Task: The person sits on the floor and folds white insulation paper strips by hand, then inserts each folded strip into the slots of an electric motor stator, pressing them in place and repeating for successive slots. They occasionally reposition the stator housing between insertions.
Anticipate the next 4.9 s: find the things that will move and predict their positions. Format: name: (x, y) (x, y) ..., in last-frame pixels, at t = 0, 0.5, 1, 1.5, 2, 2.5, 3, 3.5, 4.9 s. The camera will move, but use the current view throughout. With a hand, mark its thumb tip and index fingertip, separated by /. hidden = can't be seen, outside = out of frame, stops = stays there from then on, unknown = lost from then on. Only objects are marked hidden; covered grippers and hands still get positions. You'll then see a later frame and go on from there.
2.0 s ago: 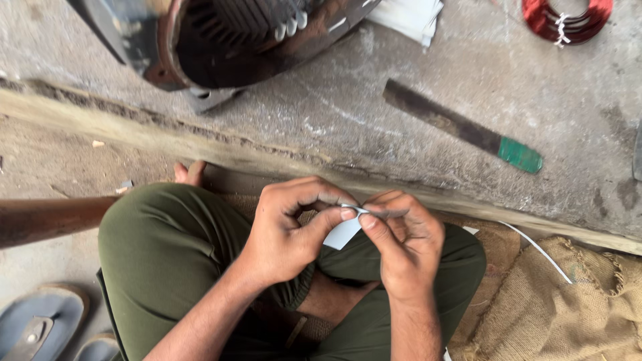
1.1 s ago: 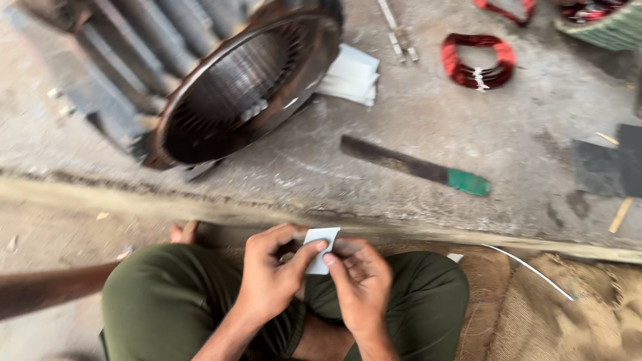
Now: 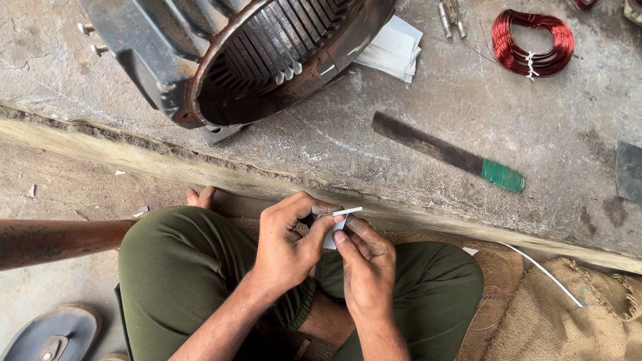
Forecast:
white insulation paper strip: (336, 230) (333, 222) (336, 218) (361, 260) (342, 253) (335, 249) (344, 252) stops
left hand: (337, 217)/(334, 211) (338, 212)/(333, 214) (333, 212)/(329, 212) (355, 245)/(356, 233) (350, 237)/(350, 229) (341, 231)/(347, 220) stops
right hand: (342, 236)/(342, 217) (351, 231)/(348, 210) (364, 240)/(368, 236) (361, 237)/(369, 224) (357, 238)/(369, 229) (348, 240)/(356, 226) (357, 235)/(360, 223) (359, 238)/(366, 225) (367, 234)/(371, 227)

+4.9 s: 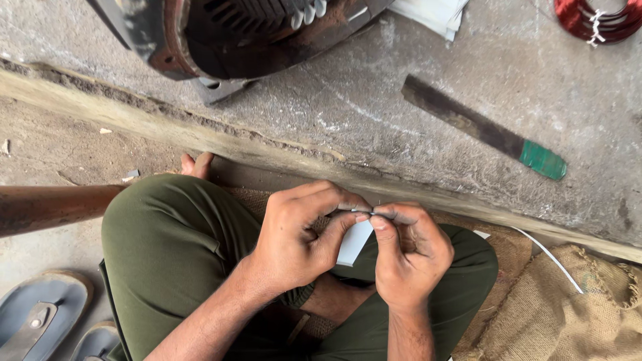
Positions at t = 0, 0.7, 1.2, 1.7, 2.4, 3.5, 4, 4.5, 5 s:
white insulation paper strip: (355, 239) (358, 232) (362, 227) (367, 230) (366, 234) (359, 228) (362, 218) (350, 222) (349, 215)
left hand: (356, 218)/(360, 206) (358, 218)/(363, 200) (359, 215)/(361, 197) (368, 221)/(368, 205) (364, 221)/(365, 205) (356, 216)/(357, 199) (348, 214)/(352, 200) (352, 208)/(350, 200) (343, 202)/(349, 190)
right hand: (379, 216)/(384, 209) (380, 217)/(386, 206) (377, 222)/(389, 201) (389, 215)/(401, 210) (385, 214)/(392, 209) (375, 216)/(388, 203) (372, 220)/(384, 209) (371, 216)/(376, 207) (371, 211)/(379, 199)

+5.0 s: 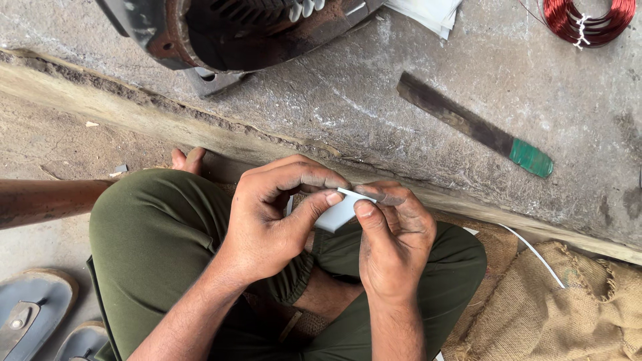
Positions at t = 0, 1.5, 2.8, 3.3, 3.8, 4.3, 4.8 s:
white insulation paper strip: (341, 211) (346, 122) (347, 110) (347, 109) (348, 110) (360, 118) (372, 122)
flat metal blade with green taped end: (475, 124) (481, 145) (477, 126) (476, 137) (512, 154) stops
left hand: (335, 198)/(341, 186) (344, 177)/(385, 131) (328, 167)/(381, 127) (336, 158)/(363, 133) (353, 165)/(385, 128) (360, 174)/(369, 154) (346, 175)/(380, 153)
right hand: (362, 207)/(370, 196) (397, 127)/(397, 112) (391, 101)/(392, 85) (396, 129)/(395, 118) (431, 125)/(436, 113) stops

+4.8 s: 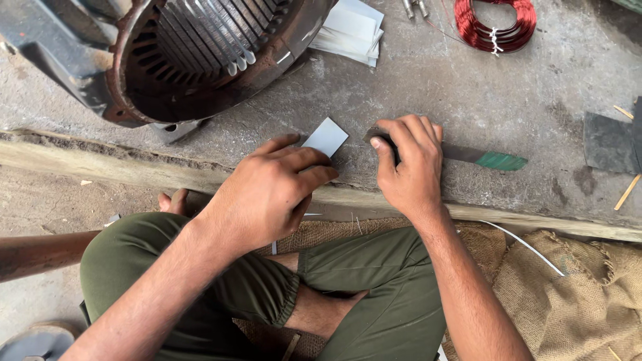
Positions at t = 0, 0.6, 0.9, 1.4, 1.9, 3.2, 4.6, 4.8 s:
white insulation paper strip: (320, 144) (303, 129) (296, 123) (308, 136) (316, 137) (318, 131) (321, 212) (317, 202)
flat metal blade with green taped end: (445, 150) (447, 150) (446, 149) (448, 150) (432, 146) (424, 148) (417, 145) (417, 145)
left hand: (306, 193)/(332, 170) (275, 180)/(304, 156) (318, 190)/(310, 122) (313, 186)/(334, 150) (313, 188)/(343, 150) (306, 188)/(332, 143) (293, 198)/(301, 184) (287, 197)/(294, 181)
right hand: (376, 139)/(378, 126) (375, 140)/(378, 126) (375, 139)/(377, 126) (375, 138)/(378, 125) (362, 142)/(364, 132) (354, 134)/(353, 124) (321, 201)/(319, 183) (308, 211)/(306, 176)

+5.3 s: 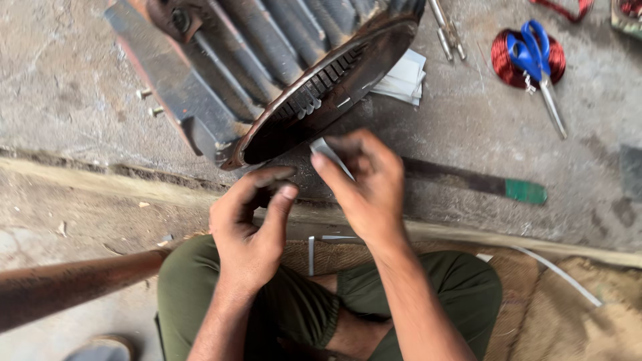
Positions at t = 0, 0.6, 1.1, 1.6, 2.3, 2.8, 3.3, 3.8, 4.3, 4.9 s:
white insulation paper strip: (331, 158) (318, 141) (317, 143) (319, 133) (301, 131) (319, 142) (318, 139) (310, 132) (304, 125) (301, 121)
left hand: (290, 190)/(288, 173) (250, 188)/(252, 180) (257, 187)/(255, 176) (258, 187)/(256, 176) (256, 185)/(260, 176) (260, 185)/(262, 176) (264, 187)/(265, 177) (268, 186)/(267, 177) (270, 187)/(270, 176) (274, 187)/(273, 178)
right hand: (319, 158)/(324, 149) (301, 125)/(307, 120) (299, 124)/(302, 122) (301, 116)/(304, 113) (303, 112)/(312, 113) (306, 136)/(316, 140) (302, 142)/(315, 142) (299, 141)/(315, 138) (296, 138)/(311, 137) (300, 133)/(306, 133)

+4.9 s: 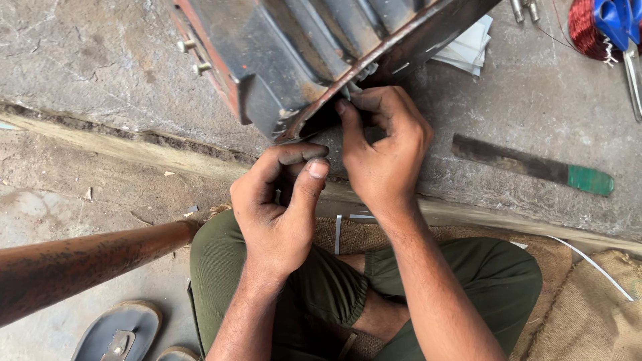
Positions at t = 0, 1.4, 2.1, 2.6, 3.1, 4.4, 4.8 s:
white insulation paper strip: (350, 90) (326, 89) (333, 91) (333, 90) hidden hidden hidden
left hand: (320, 164)/(318, 153) (295, 168)/(296, 163) (267, 172)/(273, 167) outside (186, 31)/outside outside outside
right hand: (347, 103)/(355, 104) (326, 146)/(331, 102) (326, 142)/(338, 103) (323, 142)/(338, 100) (324, 143)/(341, 111) (327, 139)/(336, 106) (329, 135)/(343, 99)

